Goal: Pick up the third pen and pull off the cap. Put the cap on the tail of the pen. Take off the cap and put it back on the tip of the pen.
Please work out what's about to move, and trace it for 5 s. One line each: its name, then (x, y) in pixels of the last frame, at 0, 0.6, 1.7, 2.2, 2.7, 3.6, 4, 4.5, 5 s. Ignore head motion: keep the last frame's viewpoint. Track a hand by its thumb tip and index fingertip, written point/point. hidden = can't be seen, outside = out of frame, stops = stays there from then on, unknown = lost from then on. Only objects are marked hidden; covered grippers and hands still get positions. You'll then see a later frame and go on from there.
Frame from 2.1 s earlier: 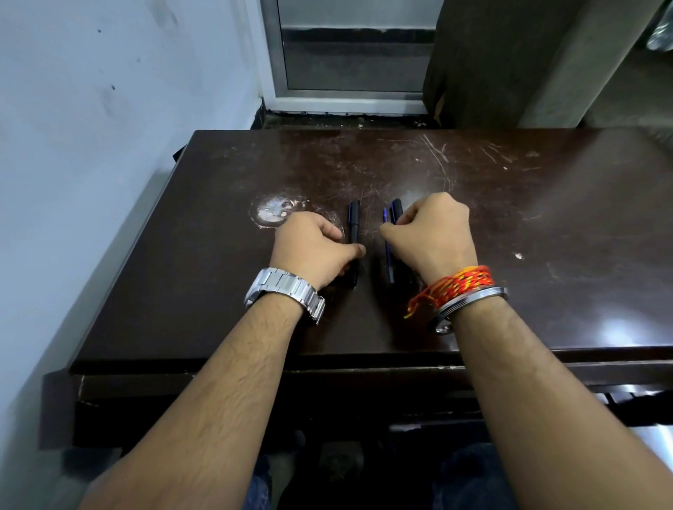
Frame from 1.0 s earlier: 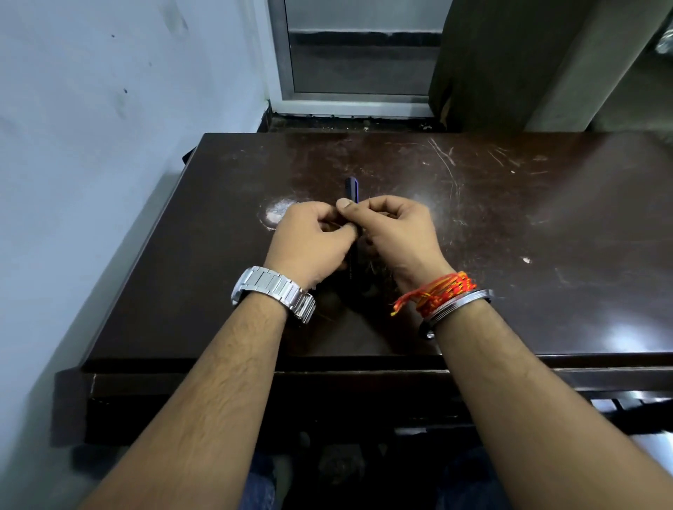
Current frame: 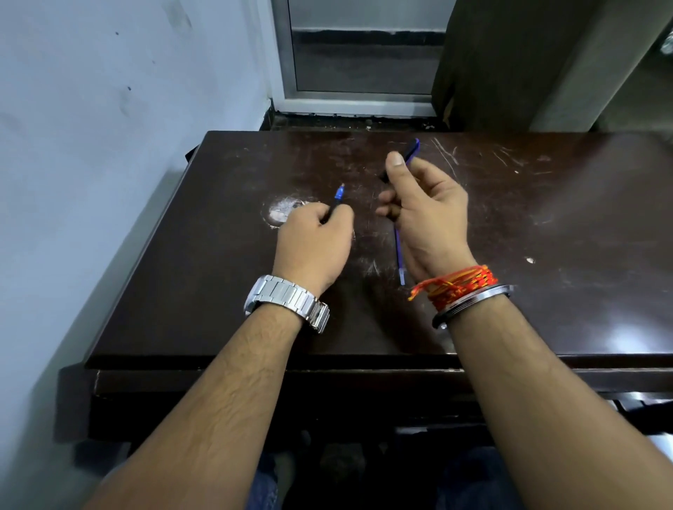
black pen barrel: (327, 218) (300, 222) (354, 246) (354, 250) (354, 252) (350, 249) (353, 252) (349, 252) (328, 256)
black pen cap with blue clip: (406, 156) (351, 242) hidden hidden hidden hidden hidden hidden (343, 249)
black pen grip with blue tip: (336, 199) (303, 207) (357, 195) (360, 198) (362, 199) (356, 199) (360, 197) (407, 164) (358, 223)
blue ink refill: hidden hidden hidden hidden hidden hidden hidden (362, 207) (330, 202)
left hand: (341, 211)/(337, 234) (316, 233)/(313, 236) (365, 229)/(351, 209) (365, 229)/(342, 196) (363, 230)/(344, 195) (360, 229)/(341, 192) (360, 229)/(344, 194) (358, 233)/(349, 207) (332, 221)/(327, 206)
right hand: (389, 161)/(384, 166) (344, 243)/(362, 251) (354, 194)/(349, 209) (369, 197)/(368, 185) (352, 197)/(370, 192) (357, 191)/(368, 189) (362, 198)/(373, 185) (409, 170)/(427, 165) (353, 225)/(358, 224)

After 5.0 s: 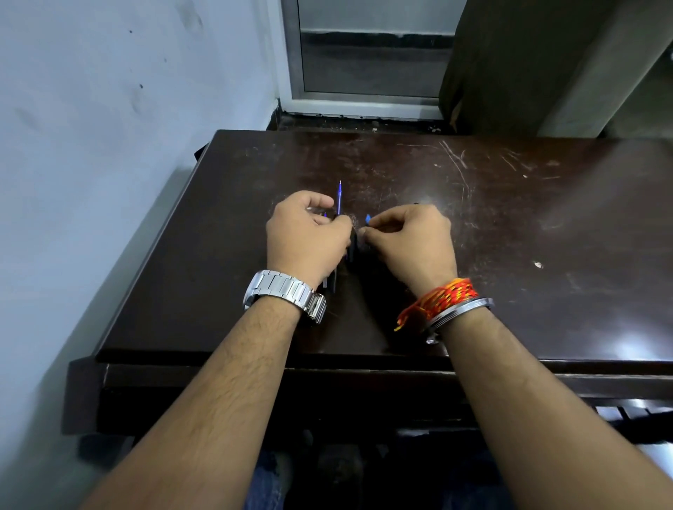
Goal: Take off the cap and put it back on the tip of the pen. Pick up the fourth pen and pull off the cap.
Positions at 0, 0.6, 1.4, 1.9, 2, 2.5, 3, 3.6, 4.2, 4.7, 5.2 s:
black pen barrel: (336, 256) (339, 258) (361, 256) (360, 253) hidden hidden hidden hidden hidden hidden hidden
black pen grip with blue tip: (368, 224) (364, 237) (395, 245) stops
blue ink refill: (340, 202) (343, 206) (379, 207) (383, 209) (379, 213) (325, 211) (305, 237) (305, 247) (308, 248) (308, 248) hidden
blue ink refill: (407, 262) (407, 262) (407, 262) (407, 262) (407, 262) (407, 262) (407, 262) (407, 262) (407, 262) (407, 262) (411, 246)
left hand: (342, 221)/(337, 206) (347, 225)/(342, 208) (372, 231)/(367, 216) (380, 213)/(371, 227) (387, 220)/(377, 232) (328, 213)/(326, 225) (303, 255)/(295, 254) (299, 252)/(294, 251) (301, 243)/(291, 250) (315, 219)/(308, 238) (317, 216)/(324, 232)
right hand: (362, 226)/(367, 224) (368, 235)/(366, 235) (380, 191)/(378, 203) (387, 186)/(382, 200) (380, 190)/(377, 204) (372, 198)/(372, 202) (373, 200)/(373, 203) (367, 206)/(370, 208) (416, 224)/(420, 234) (401, 229)/(415, 237) (406, 234)/(423, 239)

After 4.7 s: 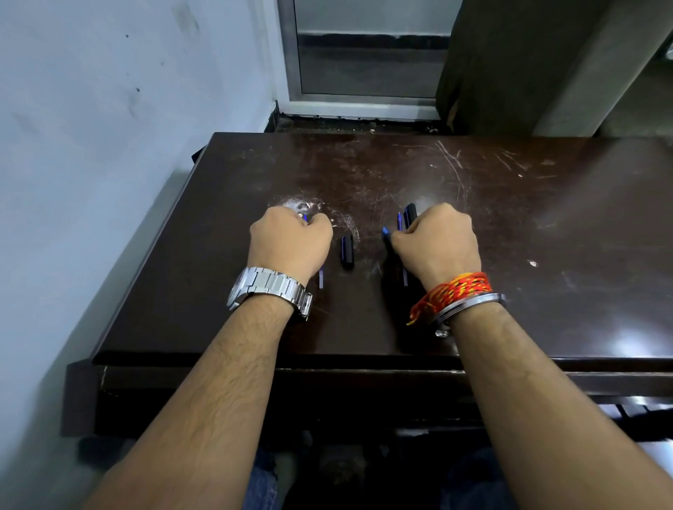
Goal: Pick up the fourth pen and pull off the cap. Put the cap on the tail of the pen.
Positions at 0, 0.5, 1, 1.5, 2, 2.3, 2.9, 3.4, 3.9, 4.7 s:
black pen barrel: hidden hidden (325, 225) (347, 239) (357, 252) (356, 251) (350, 254) (352, 255) (354, 256) (358, 255)
black pen grip with blue tip: (388, 238) (388, 238) (388, 238) (388, 238) (388, 238) (388, 238) (388, 238) (391, 214) (394, 191) (379, 178)
blue ink refill: (403, 248) (403, 245) (404, 243) (402, 194) (397, 176) (400, 174) (360, 201) (361, 201) (365, 202) (370, 213)
left hand: (310, 220)/(304, 239) (312, 217)/(320, 233) (330, 232)/(335, 208) (356, 234)/(362, 217) (374, 244)/(380, 232) (369, 246)/(378, 229) (368, 232)/(370, 216) (364, 235)/(362, 215) (368, 239)/(369, 223) (372, 252)/(380, 235)
right hand: (396, 229)/(411, 237) (401, 234)/(419, 239) (398, 234)/(414, 234) (400, 193)/(396, 213) (395, 175)/(403, 168) (401, 172)/(407, 165) (387, 179)/(384, 212) (385, 235)/(400, 240) (394, 194)/(397, 185) (382, 185)/(380, 175)

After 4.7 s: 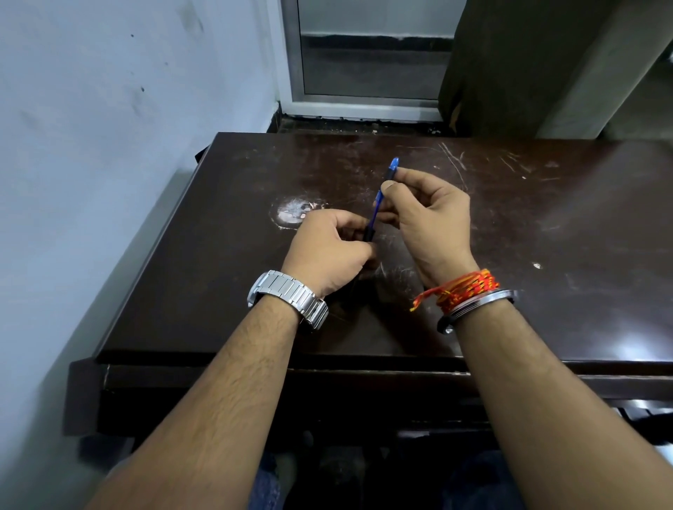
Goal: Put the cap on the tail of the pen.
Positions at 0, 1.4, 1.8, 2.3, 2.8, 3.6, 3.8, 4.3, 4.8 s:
black pen grip with blue tip: (388, 178) (377, 196) stops
left hand: (376, 253)/(384, 236) (373, 237)/(377, 210) (377, 235)/(378, 211) (378, 232)/(378, 209) (381, 236)/(374, 211) (388, 232)/(355, 200) (375, 224)/(360, 203) (383, 231)/(360, 213) (387, 221)/(366, 219)
right hand: (386, 185)/(384, 176) (366, 197)/(383, 208) (376, 193)/(378, 191) (369, 193)/(382, 184) (369, 198)/(371, 192) stops

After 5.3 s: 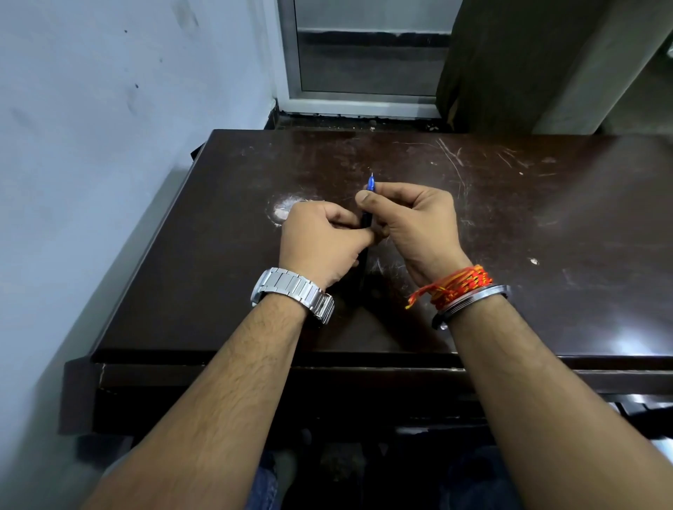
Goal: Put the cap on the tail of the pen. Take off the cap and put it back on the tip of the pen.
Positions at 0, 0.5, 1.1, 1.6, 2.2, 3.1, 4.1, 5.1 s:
black pen barrel: (363, 254) (333, 236) (339, 241) (358, 250) (370, 260) (368, 246) (365, 243) (365, 241)
black pen cap with blue clip: hidden (347, 246) (354, 242) (392, 189) (402, 173) (387, 181) (379, 187) (364, 191)
black pen grip with blue tip: (369, 196) (329, 183) (341, 192) (365, 203) (382, 216) hidden hidden hidden
left hand: (380, 234)/(367, 232) (349, 209)/(335, 213) (353, 221)/(344, 227) (372, 233)/(365, 239) (384, 246)/(377, 246) (383, 232)/(382, 234) (371, 224)/(384, 228) (370, 229)/(379, 227)
right hand: (359, 196)/(361, 191) (361, 206)/(362, 211) (351, 243)/(369, 256) (388, 192)/(385, 191) (397, 176)/(397, 171) (387, 184)/(397, 163) (371, 189)/(368, 168) (357, 211)/(367, 223)

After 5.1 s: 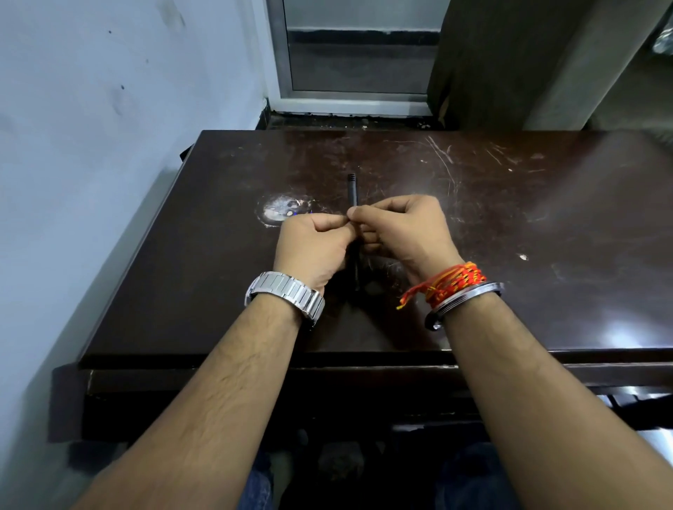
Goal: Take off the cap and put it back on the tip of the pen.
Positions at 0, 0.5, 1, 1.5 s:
black pen barrel: (354, 240) (422, 224) (404, 219) hidden
black pen cap with blue clip: (352, 190) (426, 179) (400, 209) hidden
left hand: (359, 228)/(369, 226) (360, 216)/(356, 221) stops
right hand: (346, 210)/(357, 222) (423, 185)/(423, 200) (386, 224)/(389, 226) (391, 199)/(395, 209)

